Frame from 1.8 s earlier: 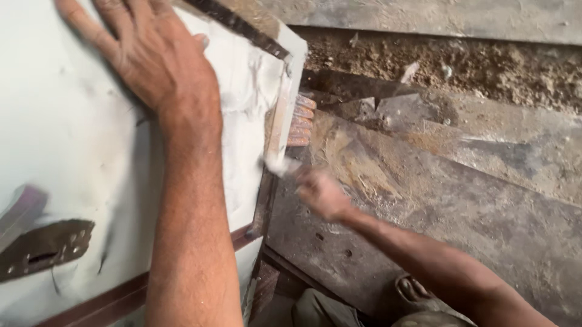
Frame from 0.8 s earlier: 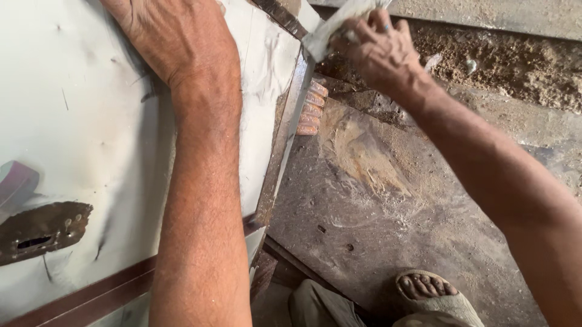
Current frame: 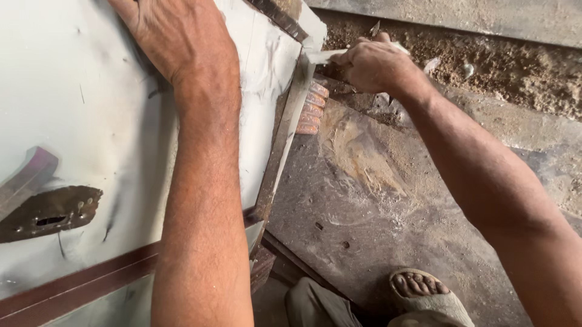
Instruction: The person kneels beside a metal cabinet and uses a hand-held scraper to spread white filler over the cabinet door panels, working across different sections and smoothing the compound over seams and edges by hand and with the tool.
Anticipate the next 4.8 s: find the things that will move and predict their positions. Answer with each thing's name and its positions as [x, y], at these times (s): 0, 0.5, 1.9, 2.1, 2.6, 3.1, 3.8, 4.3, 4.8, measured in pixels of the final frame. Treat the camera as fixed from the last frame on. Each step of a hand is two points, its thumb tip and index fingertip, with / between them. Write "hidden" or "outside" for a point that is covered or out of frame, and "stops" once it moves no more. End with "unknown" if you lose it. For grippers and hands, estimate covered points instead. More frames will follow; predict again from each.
wide filler scraper: [338, 56] [365, 195] [304, 311] outside outside outside outside outside outside
left hand: [178, 9]/[172, 1] [239, 57]/[227, 31] outside outside outside outside outside outside outside
right hand: [351, 63]/[336, 68] [381, 196]/[366, 183] outside/[305, 293] outside/[282, 326] outside outside outside outside outside

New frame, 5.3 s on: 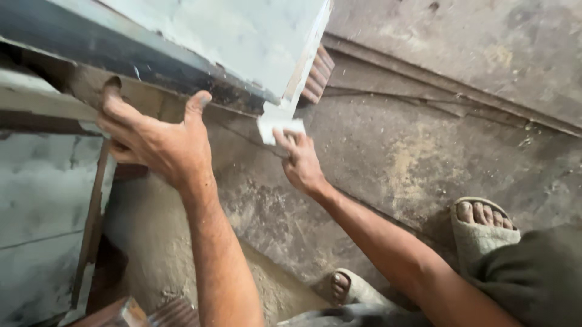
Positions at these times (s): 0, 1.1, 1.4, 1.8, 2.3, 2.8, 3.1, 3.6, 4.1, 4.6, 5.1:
wide filler scraper: [281, 132] [332, 78] [329, 68] [316, 67] [318, 82] [317, 95] [303, 87] [308, 85] [305, 123] [272, 118] [296, 129]
left hand: [206, 95]/[113, 87] [191, 112]/[113, 115] [235, 106]/[182, 89] [277, 144]/[234, 131] [285, 135]/[260, 121] [286, 147]/[262, 132] [284, 152]/[260, 139] [277, 156]/[258, 144] [278, 157]/[260, 144] [267, 166]/[249, 156] [269, 165]/[252, 155]
right hand: [289, 155]/[269, 122] [334, 58]/[312, 54] [332, 46]/[314, 50] [321, 48]/[315, 54] [325, 54]/[312, 65] [320, 77]/[307, 79] [304, 67]/[299, 73] [310, 67]/[301, 69] [307, 108]/[300, 112] [277, 97]/[272, 98] [299, 105]/[291, 113]

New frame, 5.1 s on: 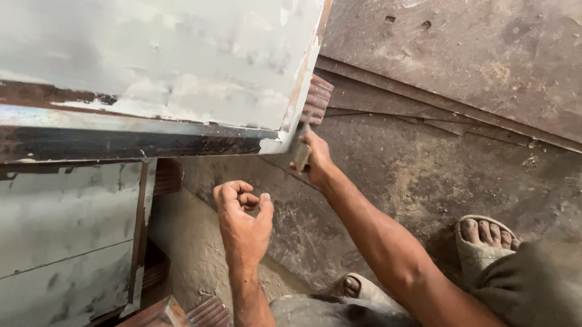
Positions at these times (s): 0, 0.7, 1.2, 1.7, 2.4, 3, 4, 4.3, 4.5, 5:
wide filler scraper: [301, 150] [262, 174] [300, 176] [276, 197] [292, 161] [366, 115] hidden hidden hidden hidden
left hand: [266, 196]/[250, 189] [247, 198]/[236, 198] [227, 208]/[213, 217] [226, 211]/[214, 220] [228, 210]/[212, 218] [262, 189]/[254, 189] unknown
right hand: [301, 128]/[296, 134] [263, 157]/[269, 147] [296, 163]/[298, 155] [274, 188]/[288, 153] [316, 158]/[300, 154] [377, 136]/[376, 110] unknown

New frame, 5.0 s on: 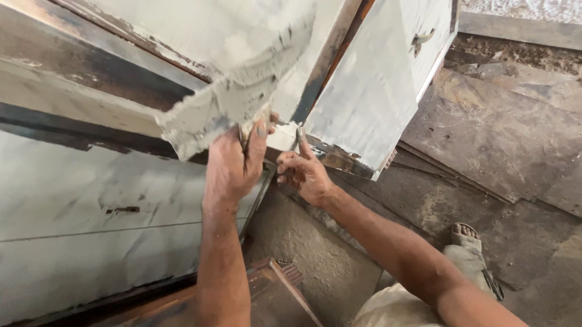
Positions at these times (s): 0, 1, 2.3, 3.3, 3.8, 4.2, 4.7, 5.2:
wide filler scraper: [241, 98] [294, 104] [280, 90] [450, 33] outside outside outside outside
left hand: [261, 126]/[269, 120] [289, 129]/[286, 123] [282, 121]/[284, 116] [448, 76]/[466, 86] outside/[472, 5] outside outside outside
right hand: [284, 160]/[297, 122] [280, 158]/[300, 124] [276, 173]/[298, 126] [484, 60]/outside outside outside outside outside

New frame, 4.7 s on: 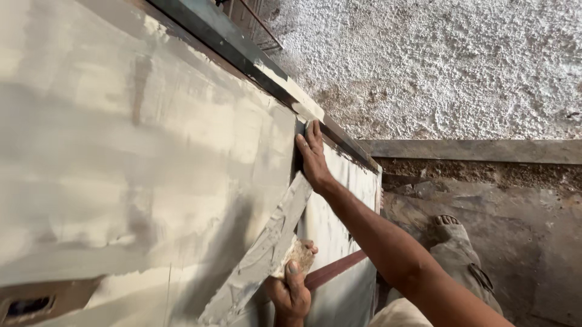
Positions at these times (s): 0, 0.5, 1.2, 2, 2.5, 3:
wide filler scraper: [270, 250] [275, 249] [313, 226] [342, 207] [315, 184] [274, 190]
left hand: [292, 260]/[303, 247] [294, 259]/[305, 247] [331, 239]/[334, 246] [362, 214]/[371, 207] [346, 192]/[361, 197] [303, 191]/[292, 173]
right hand: [295, 130]/[308, 113] [293, 133]/[310, 112] [341, 117]/[319, 103] [320, 97]/[305, 121] [333, 147]/[297, 105] [315, 43]/[264, 29]

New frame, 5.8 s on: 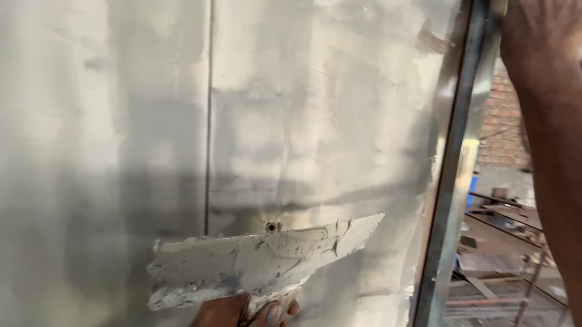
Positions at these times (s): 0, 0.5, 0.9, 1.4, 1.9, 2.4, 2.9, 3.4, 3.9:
wide filler scraper: [266, 268] [137, 230] outside hidden hidden hidden hidden hidden hidden
left hand: [276, 300]/[275, 263] [145, 306]/[184, 282] outside unknown

